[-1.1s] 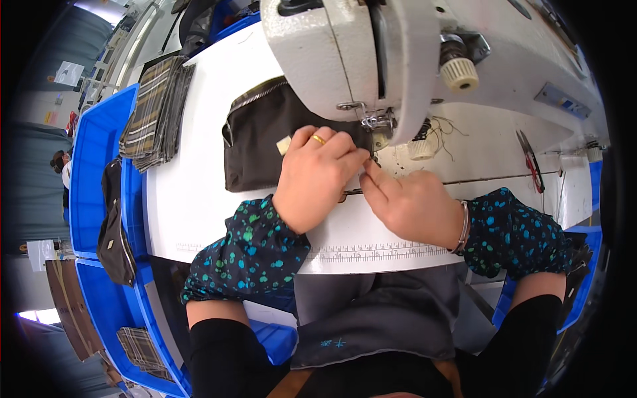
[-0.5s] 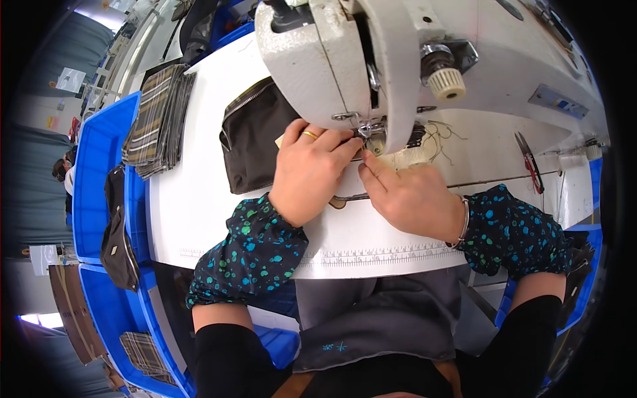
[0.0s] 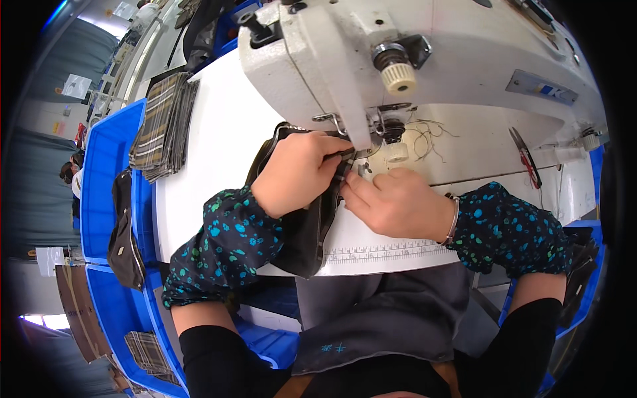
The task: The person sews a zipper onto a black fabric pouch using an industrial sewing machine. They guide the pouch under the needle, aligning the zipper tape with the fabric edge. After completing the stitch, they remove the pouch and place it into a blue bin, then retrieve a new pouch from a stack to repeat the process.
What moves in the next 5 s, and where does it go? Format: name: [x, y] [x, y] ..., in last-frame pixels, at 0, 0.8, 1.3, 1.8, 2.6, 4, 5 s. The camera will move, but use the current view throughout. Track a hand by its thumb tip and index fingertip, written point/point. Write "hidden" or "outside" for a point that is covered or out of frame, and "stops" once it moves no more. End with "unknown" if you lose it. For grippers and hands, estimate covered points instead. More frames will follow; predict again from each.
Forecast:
black zippered fabric pouch: [299, 204] [304, 208] [316, 205] [313, 205] [313, 201] [310, 141] [312, 144]
left hand: [339, 161]/[347, 147] [351, 185]/[358, 168] [350, 177]/[354, 160] [282, 201]/[253, 156] [356, 259]/[356, 221] [345, 201]/[344, 161] [336, 205]/[354, 191]
right hand: [364, 204]/[356, 187] [372, 218]/[368, 201] [374, 199]/[372, 184] [372, 246]/[369, 227] [374, 267]/[383, 251] [375, 197]/[371, 185] [380, 212]/[374, 200]

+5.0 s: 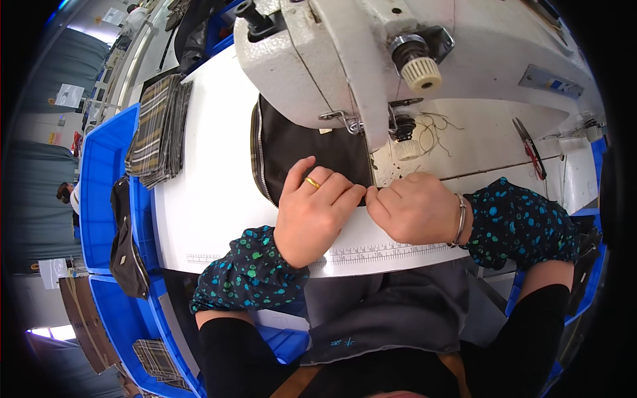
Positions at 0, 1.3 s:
black zippered fabric pouch: [314, 141] [281, 135]
left hand: [341, 203]/[359, 188] [312, 155]/[331, 136]
right hand: [386, 208]/[380, 196] [362, 190]/[372, 189]

